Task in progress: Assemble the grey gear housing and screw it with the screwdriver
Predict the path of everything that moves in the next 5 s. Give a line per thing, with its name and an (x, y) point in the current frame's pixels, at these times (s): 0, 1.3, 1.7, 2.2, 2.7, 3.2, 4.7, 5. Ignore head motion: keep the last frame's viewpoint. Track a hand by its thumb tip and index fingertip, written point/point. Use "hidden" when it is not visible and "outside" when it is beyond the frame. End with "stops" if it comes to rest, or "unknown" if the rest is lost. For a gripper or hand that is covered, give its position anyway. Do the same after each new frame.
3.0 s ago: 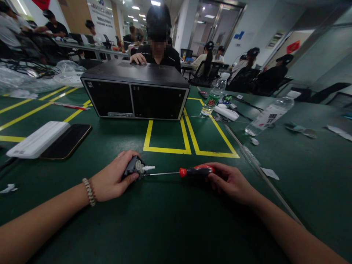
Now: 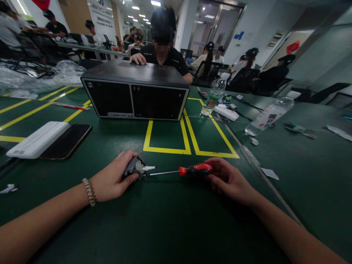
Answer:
right hand: (206, 175)/(203, 164) (207, 175)/(204, 165) (207, 173)/(204, 166) (207, 174)/(205, 164) (207, 175)/(204, 165) (207, 171)/(204, 171) (206, 172)/(204, 170) (206, 176)/(205, 166)

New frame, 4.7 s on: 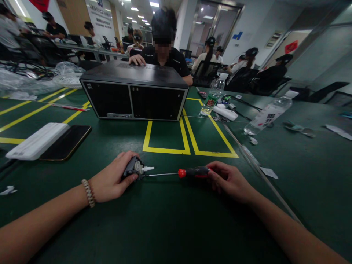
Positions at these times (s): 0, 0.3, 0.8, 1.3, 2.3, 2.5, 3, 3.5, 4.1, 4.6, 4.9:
right hand: (206, 172)/(203, 170) (206, 176)/(204, 166) (205, 175)/(202, 165) (205, 176)/(202, 166) (208, 181)/(203, 167) (207, 175)/(202, 170) (207, 176)/(202, 166) (207, 178)/(202, 164) (207, 174)/(203, 170) (206, 175)/(202, 167) (208, 179)/(204, 166)

